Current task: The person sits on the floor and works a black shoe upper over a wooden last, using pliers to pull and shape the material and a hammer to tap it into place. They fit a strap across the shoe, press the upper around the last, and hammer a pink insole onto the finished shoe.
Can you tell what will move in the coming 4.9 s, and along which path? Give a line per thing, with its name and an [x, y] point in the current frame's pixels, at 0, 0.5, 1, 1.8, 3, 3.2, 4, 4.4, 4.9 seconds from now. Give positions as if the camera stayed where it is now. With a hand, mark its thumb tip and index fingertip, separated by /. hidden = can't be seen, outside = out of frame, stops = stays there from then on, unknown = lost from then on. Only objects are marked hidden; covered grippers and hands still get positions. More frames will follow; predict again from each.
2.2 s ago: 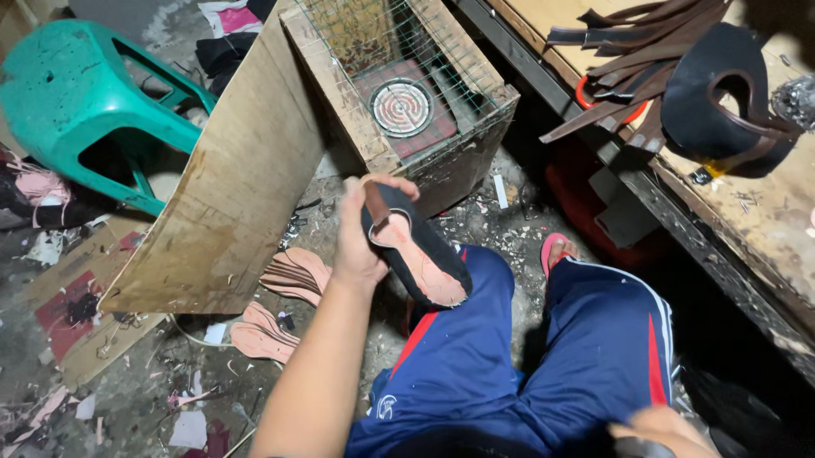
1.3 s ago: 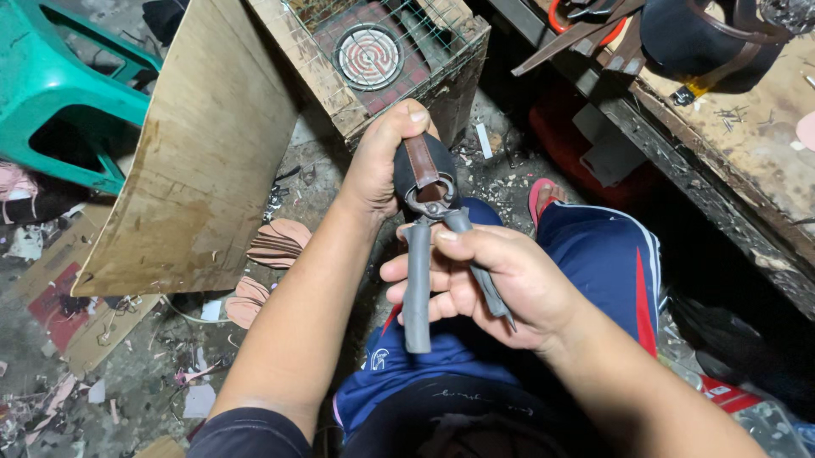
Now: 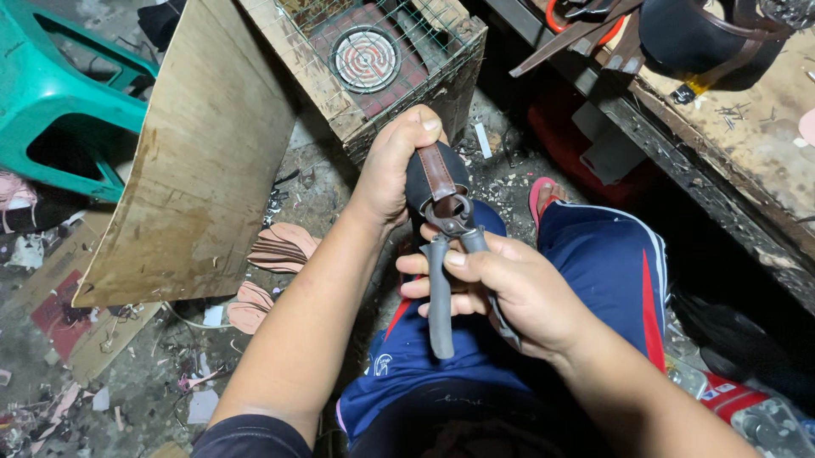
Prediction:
black shoe on wooden last: [437, 184] [417, 203] [432, 213] [475, 235] [509, 231] [510, 227] [514, 238] stops
gray-handled pliers: [458, 263] [542, 264] [726, 185] [519, 280] [536, 276] [533, 279] [530, 304] [537, 282] [536, 286]
left hand: [430, 123]/[433, 142] [378, 114]/[395, 128] [407, 131]/[425, 149] [469, 176]/[471, 189] [505, 182]/[505, 186] [522, 246]/[532, 181] [510, 259]/[529, 212] [510, 251]/[529, 210] [509, 258]/[519, 219]
right hand: [459, 255]/[426, 234] [534, 239]/[498, 248] [725, 148]/[704, 144] [488, 287]/[497, 300] [530, 289]/[547, 271] [529, 294]/[545, 270] [531, 319]/[499, 306] [516, 278]/[524, 265] [519, 281]/[531, 262]

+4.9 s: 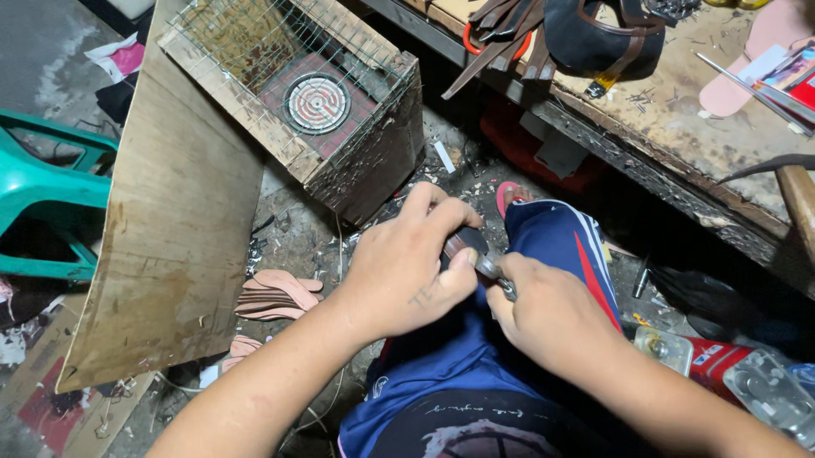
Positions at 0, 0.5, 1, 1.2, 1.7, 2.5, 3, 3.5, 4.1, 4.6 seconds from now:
black shoe on wooden last: [463, 244] [459, 247] [450, 252] [442, 254] [476, 270] [474, 267] [471, 270] [471, 269] [469, 262] [468, 263]
gray-handled pliers: [502, 282] [496, 278] [491, 280] [475, 286] [472, 293] [473, 295] [456, 293] [448, 294] [451, 324] [446, 296]
left hand: [466, 261]/[469, 223] [462, 260]/[459, 227] [447, 265]/[445, 224] [438, 267]/[433, 227] [451, 278]/[464, 251] [443, 278]/[449, 251] [438, 279]/[441, 250] [436, 277]/[435, 248] [432, 263]/[431, 234] [441, 267]/[431, 238]
right hand: [485, 280]/[494, 260] [477, 283]/[494, 271] [449, 303]/[436, 299] [453, 293]/[480, 287] [487, 318]/[498, 308] [457, 317]/[472, 313] [447, 301]/[470, 302] [442, 305]/[468, 302] [435, 298]/[422, 294] [438, 313]/[445, 301]

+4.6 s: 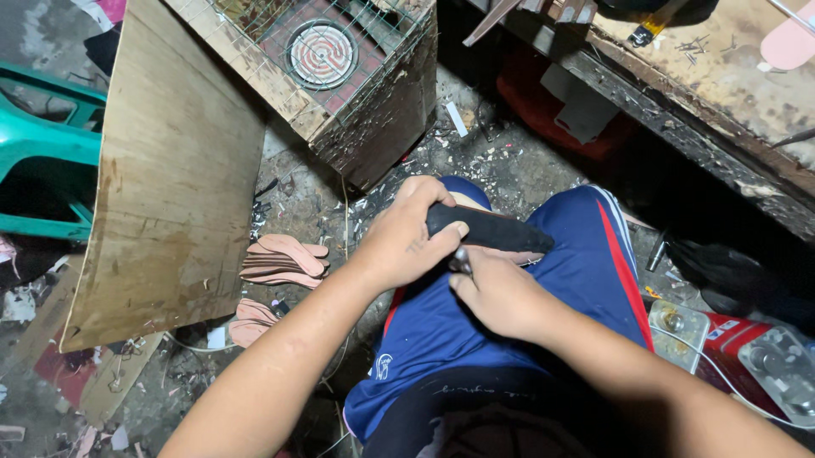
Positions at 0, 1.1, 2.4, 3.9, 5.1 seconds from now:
black shoe on wooden last: [485, 230] [536, 254] [523, 250] [502, 241] [536, 264]
gray-handled pliers: [462, 265] [577, 353] [577, 353] [538, 325] [645, 326]
wooden-handled cobbler's hammer: hidden outside [706, 165] outside outside
left hand: [456, 234]/[447, 203] [483, 280]/[477, 212] [474, 281]/[465, 211] [523, 280]/[471, 166] [563, 262]/[583, 200]
right hand: [450, 281]/[458, 269] [753, 232]/[774, 218] [682, 209]/[720, 181] [539, 329]/[544, 305] [642, 342]/[630, 305]

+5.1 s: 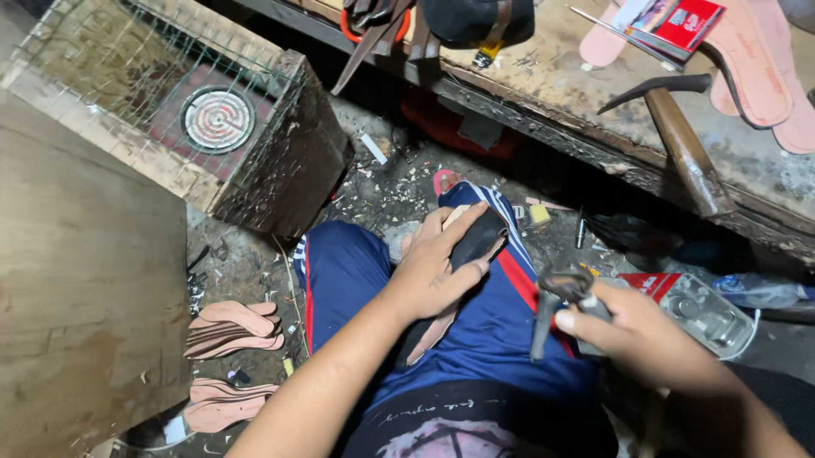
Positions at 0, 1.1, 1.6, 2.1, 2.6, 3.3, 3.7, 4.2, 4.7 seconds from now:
black shoe on wooden last: [456, 274] [481, 238] [483, 234] [478, 246] [458, 277] [460, 280] [451, 297] [449, 301] [434, 291]
gray-handled pliers: [564, 305] [524, 259] [518, 257] [506, 265] [507, 255] [502, 307] [485, 325] [489, 322] [466, 318]
left hand: [479, 266]/[481, 205] [499, 265]/[503, 214] [497, 253]/[498, 212] [490, 256]/[495, 220] [495, 244]/[505, 219] [474, 308]/[485, 267] [458, 311]/[467, 272] [454, 320]/[469, 279] [449, 309]/[443, 267]
right hand: [566, 320]/[551, 288] [526, 281]/[530, 258] [520, 278]/[524, 267] [513, 280]/[523, 275] [510, 280]/[521, 271] [508, 327]/[502, 304] [490, 335]/[485, 308] [496, 342]/[514, 318] [470, 336]/[478, 311]

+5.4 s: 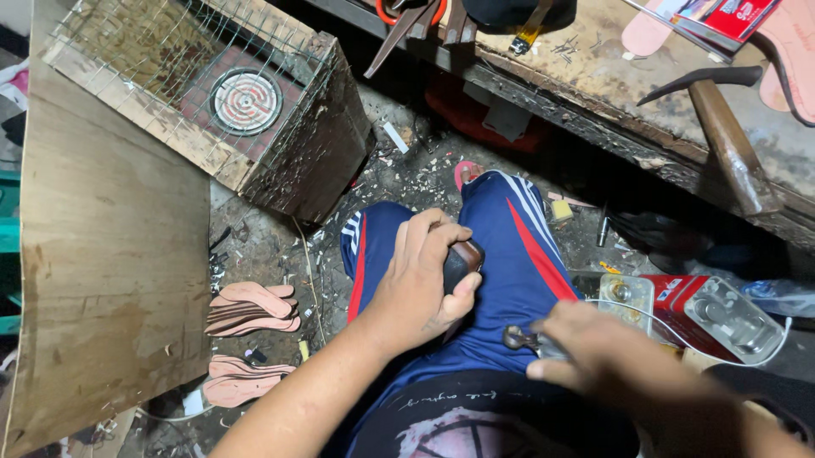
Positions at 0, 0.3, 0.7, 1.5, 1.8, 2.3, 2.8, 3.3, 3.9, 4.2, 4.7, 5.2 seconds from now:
black shoe on wooden last: [460, 267] [502, 240] [437, 251] [435, 255] [434, 253] [424, 254] [438, 235] [428, 239] [399, 282] [419, 278] [406, 278] [453, 248]
wooden-handled cobbler's hammer: [727, 134] [714, 126] [702, 186] [560, 266] [549, 268] [571, 268] [632, 267] [592, 287] [542, 221] [496, 210] [450, 244] [525, 191]
left hand: [476, 285]/[463, 228] [501, 284]/[514, 196] [489, 281]/[473, 208] [483, 285]/[470, 224] [480, 278]/[464, 217] [508, 263]/[486, 206] [471, 267]/[440, 192] [455, 272]/[422, 201] [348, 220]/[357, 182] [360, 189]/[394, 193] [327, 215]/[355, 215] [394, 185]/[421, 181]
right hand: [533, 366]/[532, 325] [676, 186]/[736, 135] [663, 234]/[679, 228] [568, 305]/[597, 286] [559, 305]/[584, 284] [584, 310]/[610, 290] [615, 297]/[627, 237] [586, 302]/[581, 235] [562, 266]/[551, 206] [521, 251]/[512, 204] [481, 283]/[476, 232] [527, 237]/[527, 200]

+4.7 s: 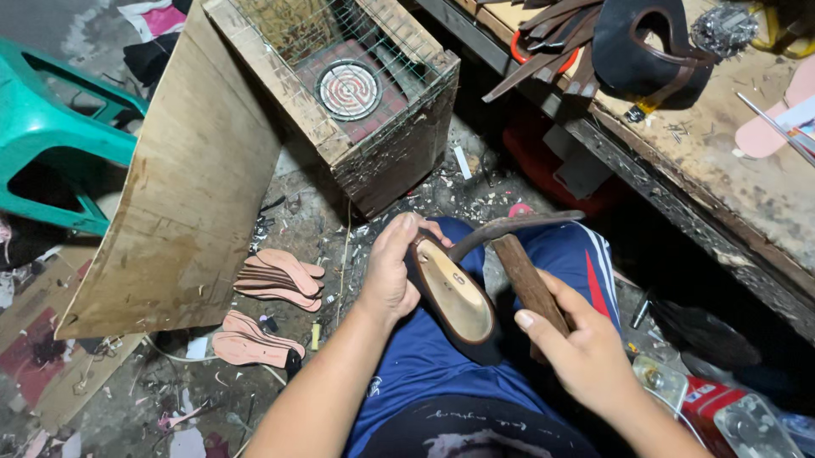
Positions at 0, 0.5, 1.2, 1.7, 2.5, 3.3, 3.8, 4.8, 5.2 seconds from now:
black shoe on wooden last: [455, 296] [520, 282] [520, 360] [502, 269] [518, 276] [525, 290] [516, 286] [516, 264] [514, 272]
wooden-handled cobbler's hammer: [525, 277] [629, 252] [626, 348] [674, 325] [653, 291] [644, 308] [632, 331] [605, 304] [602, 281]
left hand: [402, 216]/[426, 223] [486, 208]/[508, 212] [526, 395]/[570, 340] [443, 212]/[509, 188] [455, 196]/[476, 211] [521, 282]/[508, 268] [491, 299]/[490, 262] [502, 274]/[487, 250] [500, 287]/[485, 257]
right hand: [524, 324]/[530, 276] [592, 295]/[601, 261] [560, 380]/[540, 302] [594, 332]/[605, 270] [576, 332]/[585, 288] [647, 351]/[667, 306] [630, 361]/[645, 325] [599, 326]/[617, 295] [604, 314]/[615, 267]

